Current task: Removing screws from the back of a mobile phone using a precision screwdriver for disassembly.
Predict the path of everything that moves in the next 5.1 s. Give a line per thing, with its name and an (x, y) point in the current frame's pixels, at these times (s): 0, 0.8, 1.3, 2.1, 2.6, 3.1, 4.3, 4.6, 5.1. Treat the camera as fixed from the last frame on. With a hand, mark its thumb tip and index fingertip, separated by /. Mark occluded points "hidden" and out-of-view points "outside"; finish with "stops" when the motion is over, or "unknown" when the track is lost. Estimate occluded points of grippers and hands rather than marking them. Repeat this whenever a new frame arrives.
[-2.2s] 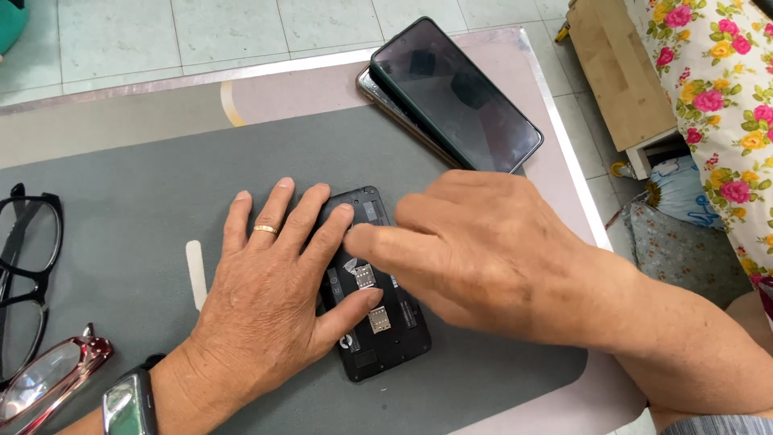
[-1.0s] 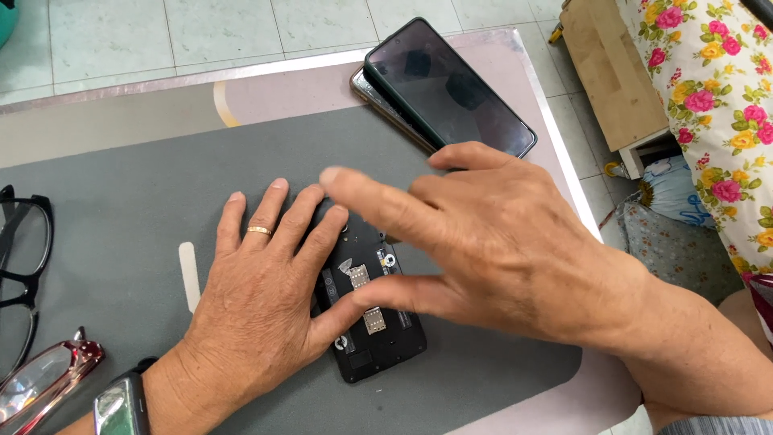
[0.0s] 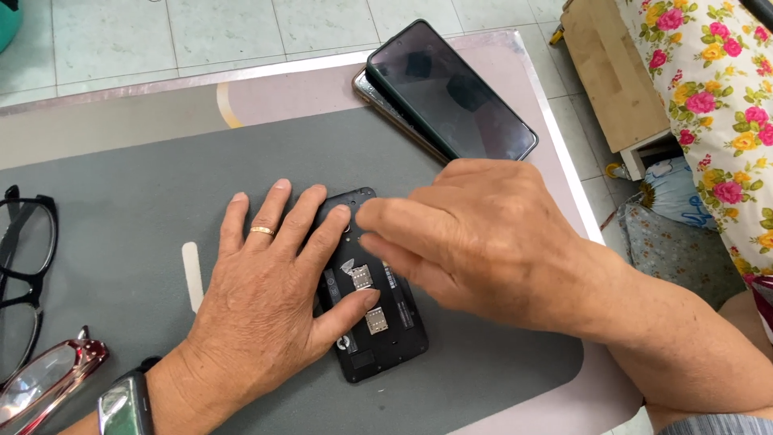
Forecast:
right hand: (364, 234)/(381, 226) (411, 241)/(338, 225) (379, 228)/(359, 221) (381, 235)/(344, 245) (378, 227)/(358, 216) (404, 244)/(351, 235) (397, 254)/(338, 258) (377, 233)/(351, 220) (374, 278)/(333, 289)

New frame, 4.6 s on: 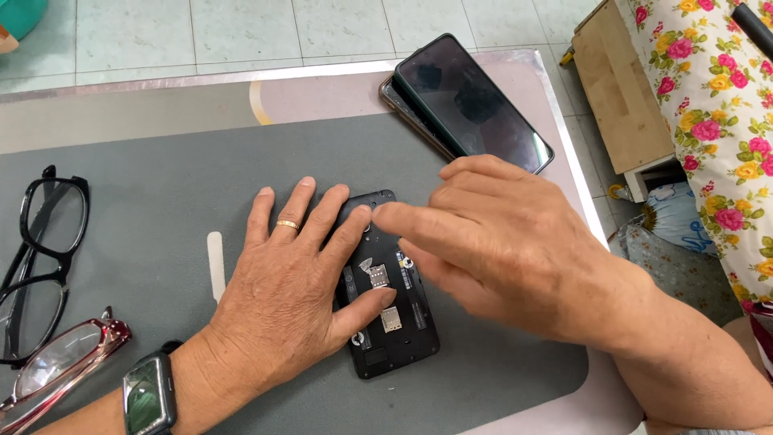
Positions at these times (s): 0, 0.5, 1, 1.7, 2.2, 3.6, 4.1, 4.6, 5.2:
right hand: (406, 231)/(385, 216) (403, 272)/(364, 280) (395, 276)/(362, 301) (400, 250)/(375, 229) (405, 258)/(360, 244) (398, 250)/(374, 260) (418, 235)/(366, 226) (399, 242)/(372, 221) (413, 227)/(390, 230)

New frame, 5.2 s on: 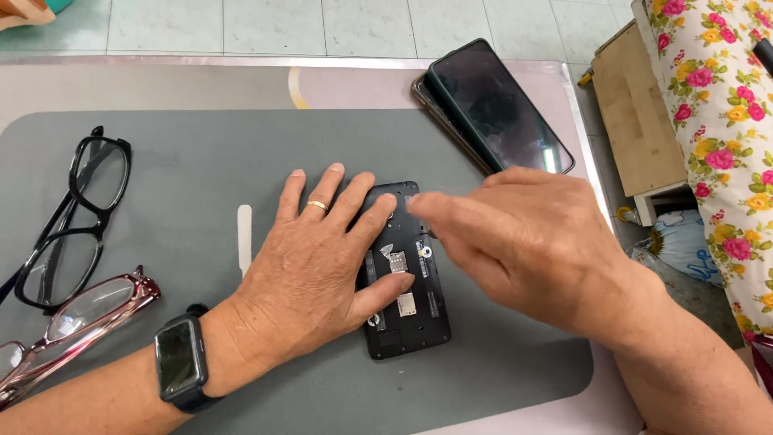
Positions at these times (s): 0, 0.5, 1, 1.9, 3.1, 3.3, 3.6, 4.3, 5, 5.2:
gold precision screwdriver: hidden hidden (423, 221) hidden (438, 226) hidden hidden hidden hidden (431, 231)
right hand: (443, 209)/(422, 209) (432, 229)/(404, 209) (423, 210)/(427, 187) (439, 213)/(416, 189) (450, 189)/(415, 179) (445, 241)/(400, 236) (439, 218)/(414, 195) (461, 234)/(403, 223) (440, 213)/(417, 206) (466, 205)/(416, 206)

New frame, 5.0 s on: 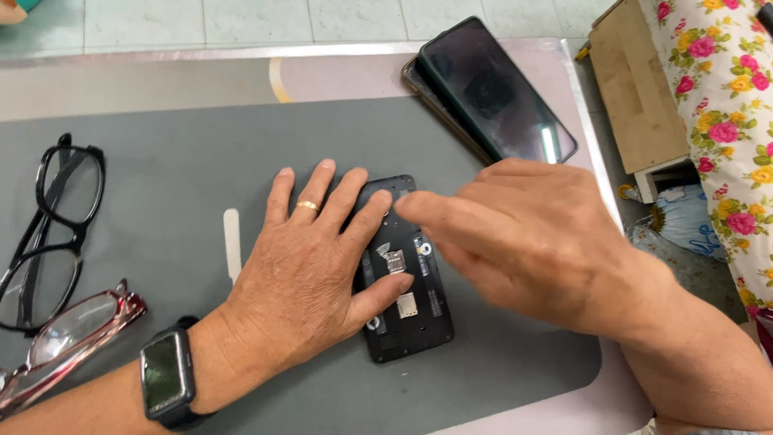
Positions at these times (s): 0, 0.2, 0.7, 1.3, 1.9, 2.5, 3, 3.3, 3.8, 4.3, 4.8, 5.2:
gold precision screwdriver: hidden (428, 232) (439, 228) (451, 224) (453, 221) (428, 229) (427, 229) (427, 228) (448, 223) (430, 231) (425, 231) (438, 224)
right hand: (437, 212)/(411, 207) (464, 202)/(410, 207) (438, 238)/(391, 232) (433, 219)/(407, 196) (424, 211)/(422, 189) (450, 210)/(400, 206) (474, 231)/(398, 231) (432, 217)/(417, 203) (436, 221)/(413, 196) (460, 217)/(403, 210) (438, 221)/(409, 211) (434, 218)/(418, 190)

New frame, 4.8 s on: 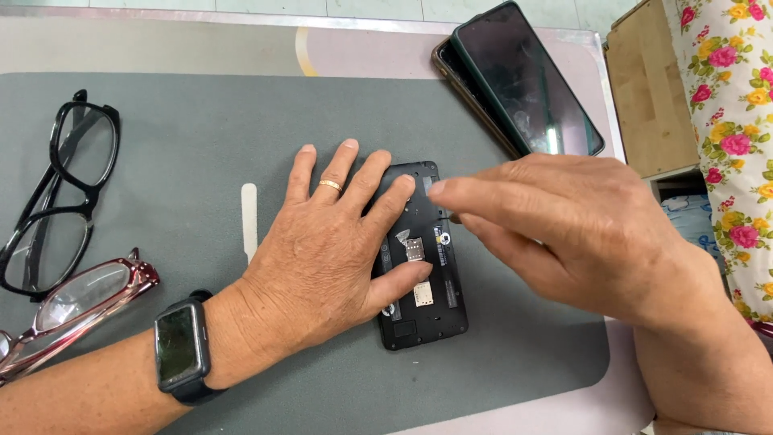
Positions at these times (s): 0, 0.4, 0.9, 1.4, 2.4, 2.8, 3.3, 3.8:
gold precision screwdriver: (457, 217) (469, 212) (497, 205) (462, 215) (496, 203) (498, 204) (522, 172) (500, 153)
right hand: (469, 209)/(443, 195) (464, 206)/(452, 175) (452, 206)/(458, 158) (485, 203)/(439, 194) (459, 201)/(454, 161) (464, 202)/(454, 162) (503, 155)/(502, 123) (483, 139)/(471, 103)

